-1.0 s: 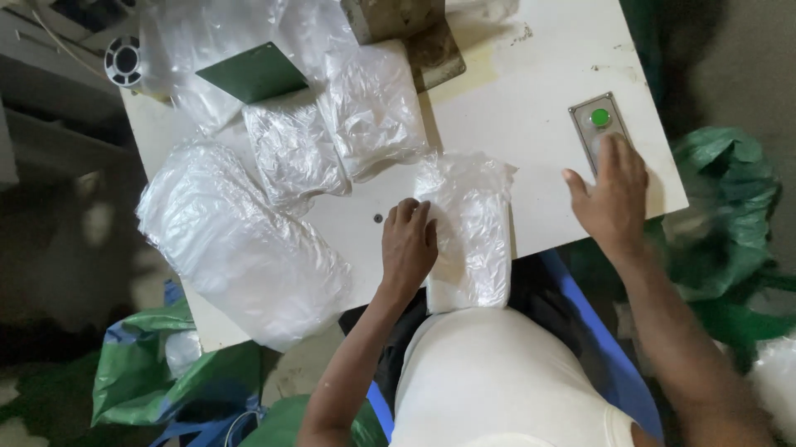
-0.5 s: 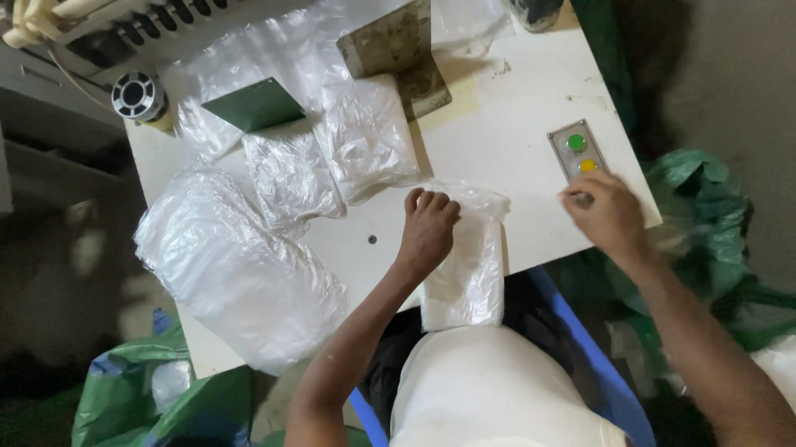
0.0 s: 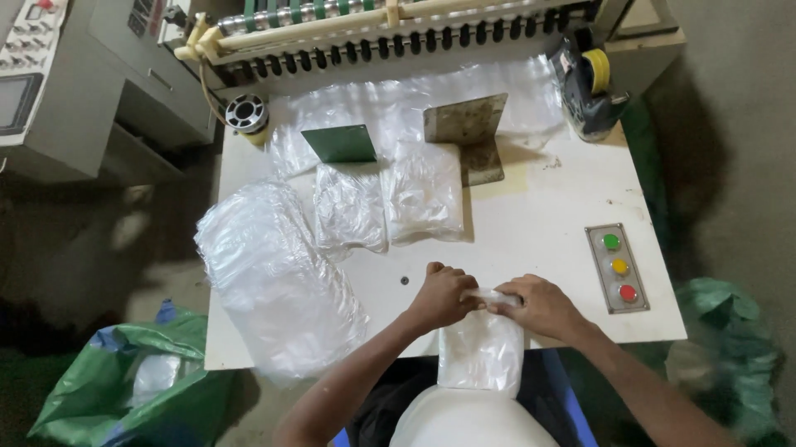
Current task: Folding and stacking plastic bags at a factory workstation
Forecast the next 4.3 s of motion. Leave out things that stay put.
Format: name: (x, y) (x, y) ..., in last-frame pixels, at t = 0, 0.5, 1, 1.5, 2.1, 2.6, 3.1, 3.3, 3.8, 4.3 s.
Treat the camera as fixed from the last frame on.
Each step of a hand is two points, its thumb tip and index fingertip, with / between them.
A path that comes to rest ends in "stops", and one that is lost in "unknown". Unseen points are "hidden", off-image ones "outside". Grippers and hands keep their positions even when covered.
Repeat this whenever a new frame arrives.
folded bundle of clear plastic bags: (481, 339) (479, 339) (410, 279) (417, 271) (418, 278) (423, 269) (461, 239) (474, 243) (470, 246) (483, 321)
left hand: (482, 305)/(475, 290) (470, 313)/(464, 303) (415, 305)/(409, 295) (433, 296)/(425, 290) (458, 299)/(458, 292) (416, 294)/(389, 276) (496, 334)/(471, 277) (505, 305)/(499, 279) (491, 288)/(493, 282) (476, 356)/(476, 337)
right hand: (489, 306)/(497, 297) (495, 313)/(514, 319) (623, 73)/(613, 92) (610, 83)/(610, 98) (454, 283)/(467, 300) (426, 284)/(424, 281) (512, 283)/(517, 275) (526, 299)/(537, 293) (507, 273)/(525, 279) (502, 316)/(489, 303)

